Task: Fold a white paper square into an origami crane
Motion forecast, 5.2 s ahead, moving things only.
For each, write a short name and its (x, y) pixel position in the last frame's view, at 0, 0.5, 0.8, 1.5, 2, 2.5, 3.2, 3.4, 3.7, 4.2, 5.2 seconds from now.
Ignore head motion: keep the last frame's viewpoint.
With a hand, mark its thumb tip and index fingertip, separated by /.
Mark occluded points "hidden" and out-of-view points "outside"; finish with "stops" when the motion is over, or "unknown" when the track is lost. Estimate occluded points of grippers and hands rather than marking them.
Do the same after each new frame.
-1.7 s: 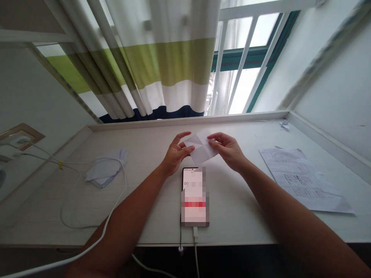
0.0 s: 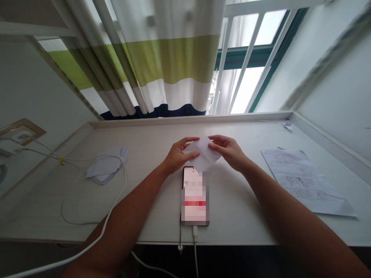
white origami paper: (203, 153) (203, 148) (201, 144) (202, 144) (201, 145) (200, 146) (201, 146) (201, 147) (202, 144) (201, 148) (203, 142)
left hand: (201, 153)/(199, 138) (196, 143)/(190, 139) (193, 139)/(191, 135) (196, 146)/(195, 140) (196, 145)/(195, 139) (196, 145)/(193, 139) (196, 145)/(194, 145) (198, 147)/(197, 147) (192, 143)/(193, 140) (193, 142)/(193, 139) (193, 141)/(194, 142)
right hand: (209, 143)/(207, 138) (212, 140)/(217, 131) (210, 143)/(208, 141) (210, 144)/(207, 140) (209, 143)/(208, 139) (209, 142)/(210, 143) (208, 143)/(209, 145) (205, 145)/(207, 147) (212, 142)/(212, 140) (209, 142)/(209, 139) (214, 140)/(209, 142)

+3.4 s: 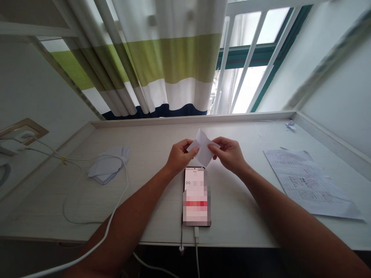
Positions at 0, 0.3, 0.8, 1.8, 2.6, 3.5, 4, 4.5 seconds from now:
white origami paper: (202, 148) (203, 144) (202, 149) (205, 142) (205, 151) (206, 158) (208, 151) (208, 152)
left hand: (199, 148)/(198, 147) (193, 143)/(194, 140) (194, 143)/(194, 139) (194, 141)/(195, 142) (190, 142)/(194, 143) (201, 146)/(196, 140) (209, 157)/(206, 158) (209, 157)/(209, 156)
right hand: (206, 145)/(209, 147) (213, 142)/(213, 140) (211, 143)/(210, 139) (216, 140)/(210, 142) (218, 139)/(214, 143) (202, 151)/(201, 153) (206, 143)/(206, 145) (205, 151)/(204, 150)

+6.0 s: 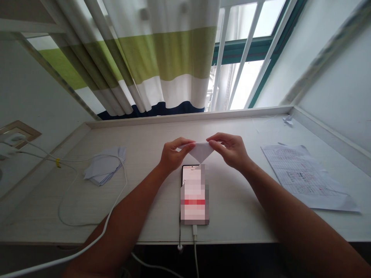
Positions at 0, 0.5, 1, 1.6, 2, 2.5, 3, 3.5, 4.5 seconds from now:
white origami paper: (201, 151) (200, 150) (199, 154) (199, 156) (201, 153) (203, 149) (206, 145) (208, 143) (198, 141)
left hand: (195, 145)/(196, 143) (196, 146)/(196, 144) (199, 151)/(200, 147) (200, 150)/(198, 150) (198, 148)/(196, 148) (196, 143)/(199, 146) (194, 141)/(199, 143) (205, 154)/(204, 150) (194, 142)/(195, 139)
right hand: (207, 142)/(206, 142) (206, 143)/(206, 142) (201, 149)/(202, 151) (203, 149)/(203, 152) (209, 140)/(213, 152) (215, 134)/(214, 144) (223, 126)/(218, 142) (204, 141)/(204, 142) (205, 140)/(205, 141)

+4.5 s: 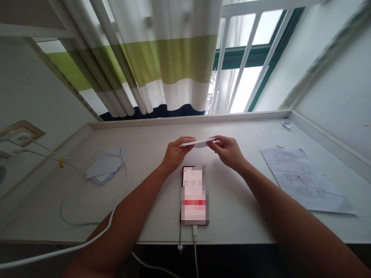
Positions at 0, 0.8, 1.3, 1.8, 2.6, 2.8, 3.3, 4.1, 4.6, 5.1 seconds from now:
white origami paper: (199, 143) (200, 148) (201, 151) (198, 148) (201, 143) (199, 142) (200, 146) (199, 151) (197, 151) (199, 148)
left hand: (195, 144)/(196, 141) (198, 144)/(196, 139) (196, 143)/(198, 144) (193, 139)/(193, 139) (198, 146)/(196, 138) (196, 143)/(193, 137) (199, 146)/(198, 144) (200, 149)/(198, 148) (200, 148)/(195, 144) (199, 144)/(198, 149)
right hand: (206, 142)/(205, 143) (206, 143)/(202, 148) (206, 143)/(203, 147) (204, 142)/(200, 147) (207, 141)/(205, 136) (205, 143)/(203, 136) (202, 145)/(201, 144) (200, 148)/(203, 149) (198, 150)/(200, 148) (203, 146)/(205, 140)

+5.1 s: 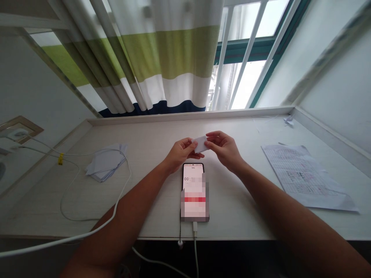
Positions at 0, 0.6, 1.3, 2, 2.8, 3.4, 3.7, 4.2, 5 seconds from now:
white origami paper: (200, 144) (201, 144) (202, 146) (203, 137) (202, 142) (201, 143) (202, 144) (205, 145) (202, 140)

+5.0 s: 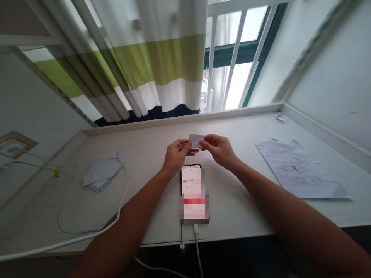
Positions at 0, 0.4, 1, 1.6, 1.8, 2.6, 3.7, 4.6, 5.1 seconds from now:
white origami paper: (197, 141) (198, 146) (198, 149) (200, 147) (197, 146) (191, 150) (193, 151) stops
left hand: (194, 141)/(192, 143) (196, 144)/(193, 141) (200, 147)/(197, 146) (203, 152)/(193, 144) (197, 150)/(189, 141) (191, 153)/(191, 154) (191, 152)/(192, 154) (191, 150)/(192, 152) (191, 153)/(190, 147)
right hand: (199, 141)/(199, 141) (200, 140)/(199, 144) (196, 147)/(199, 149) (201, 139)/(201, 146) (200, 139)/(202, 145) (196, 152)/(191, 152) (195, 147)/(196, 151) (201, 140)/(199, 138) (196, 153)/(190, 146)

